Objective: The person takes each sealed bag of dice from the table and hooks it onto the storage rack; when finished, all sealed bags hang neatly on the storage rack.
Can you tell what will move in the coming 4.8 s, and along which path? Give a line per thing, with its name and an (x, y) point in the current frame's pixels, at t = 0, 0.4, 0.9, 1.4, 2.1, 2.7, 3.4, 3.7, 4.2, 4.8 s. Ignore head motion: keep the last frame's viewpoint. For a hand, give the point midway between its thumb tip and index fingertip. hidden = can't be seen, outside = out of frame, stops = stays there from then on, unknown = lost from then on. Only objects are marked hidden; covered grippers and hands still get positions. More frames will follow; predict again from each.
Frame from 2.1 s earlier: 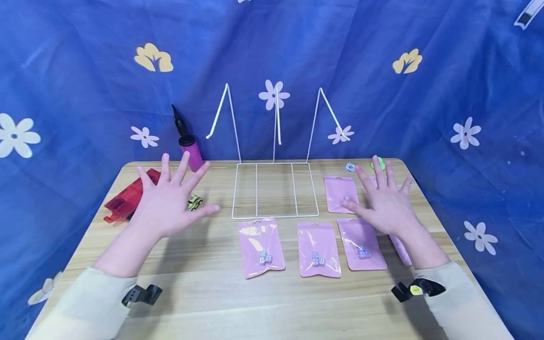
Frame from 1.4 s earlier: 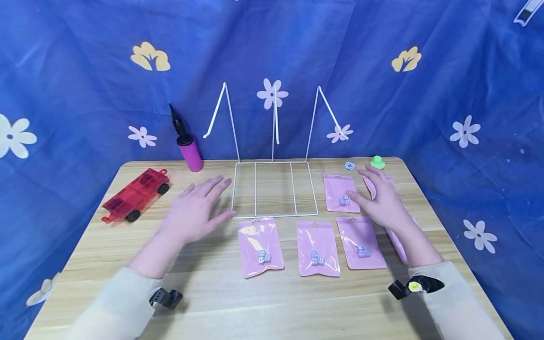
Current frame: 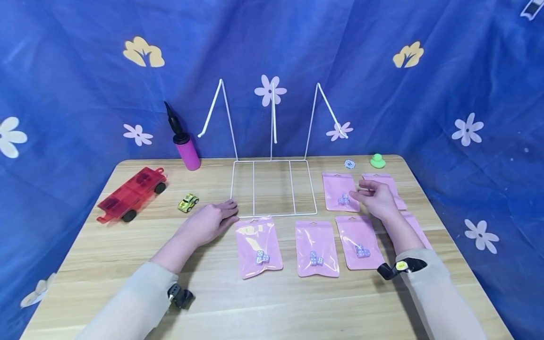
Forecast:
pink sealed bag of dice: (341, 193) (341, 192) (338, 192) (338, 193) (340, 184) (343, 178) (366, 170) (378, 167) (384, 163) (352, 166)
right hand: (342, 188) (338, 190) (336, 191) (338, 192) (342, 187) (343, 183) (367, 177) (381, 175) (387, 172) (356, 176)

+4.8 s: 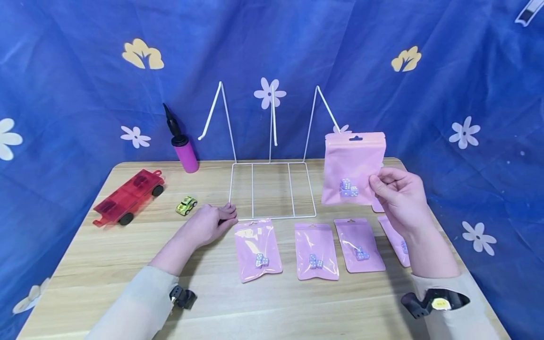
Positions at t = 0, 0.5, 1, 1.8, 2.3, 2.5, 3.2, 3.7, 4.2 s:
pink sealed bag of dice: (353, 169) (344, 168) (337, 160) (328, 140) (323, 131) (323, 131) (322, 125) stops
pink sealed bag of dice: (377, 206) (377, 206) (377, 206) (377, 206) (377, 206) (377, 206) (377, 206) (377, 206) (382, 194)
right hand: (356, 179) (345, 177) (339, 167) (329, 146) (322, 137) (321, 136) (339, 141) (373, 164) (380, 188)

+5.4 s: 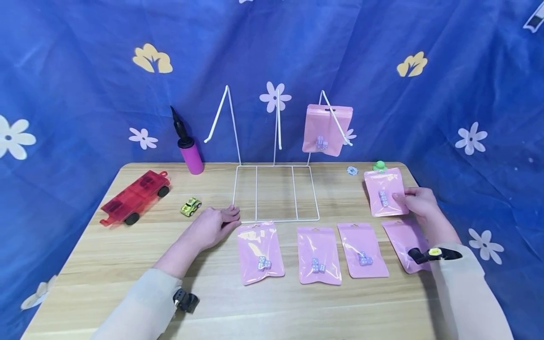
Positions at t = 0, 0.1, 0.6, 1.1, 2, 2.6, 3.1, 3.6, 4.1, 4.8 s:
pink sealed bag of dice: (386, 192) (386, 190) (391, 174) (396, 167) (406, 154) (367, 156) (324, 165) (297, 175) (285, 176) (279, 170)
right hand: (383, 194) (382, 191) (385, 181) (388, 174) (398, 164) (359, 166) (319, 175) (295, 184) (283, 184) (277, 177)

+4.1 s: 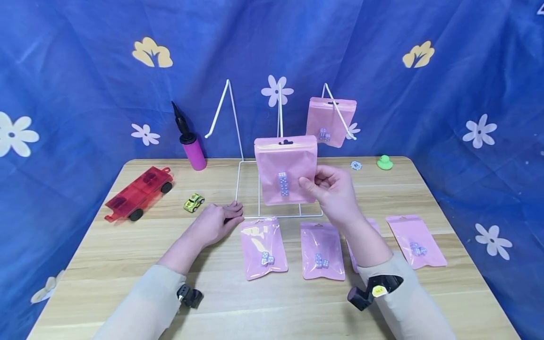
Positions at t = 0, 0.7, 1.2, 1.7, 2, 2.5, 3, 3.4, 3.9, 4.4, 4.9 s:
pink sealed bag of dice: (286, 171) (281, 165) (281, 145) (281, 135) stops
right hand: (285, 179) (279, 173) (276, 153) (275, 143) (283, 144) (310, 162) (341, 183) (373, 188) (402, 203) (412, 227) (415, 237)

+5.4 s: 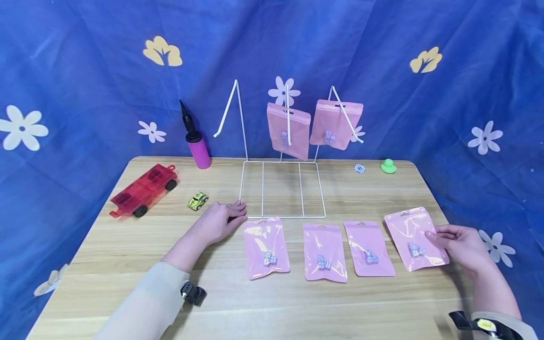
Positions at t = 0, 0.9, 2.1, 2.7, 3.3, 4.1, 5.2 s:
pink sealed bag of dice: (416, 239) (404, 204) (319, 192) (280, 183) (239, 172) (220, 162) (229, 137)
right hand: (414, 236) (404, 205) (322, 195) (284, 185) (247, 175) (225, 164) (232, 137)

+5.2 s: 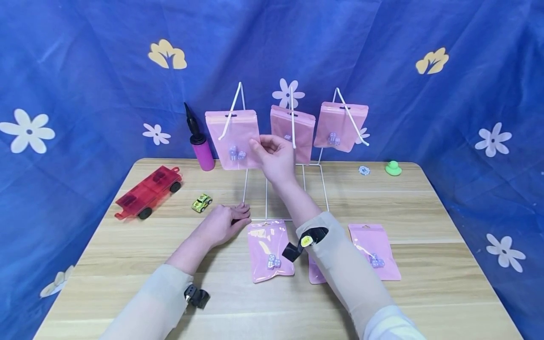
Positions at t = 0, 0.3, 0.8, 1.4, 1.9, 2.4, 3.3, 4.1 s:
right hand: (237, 140) (237, 137) (248, 143) (279, 162) (305, 180) (337, 195) (371, 229) (370, 247)

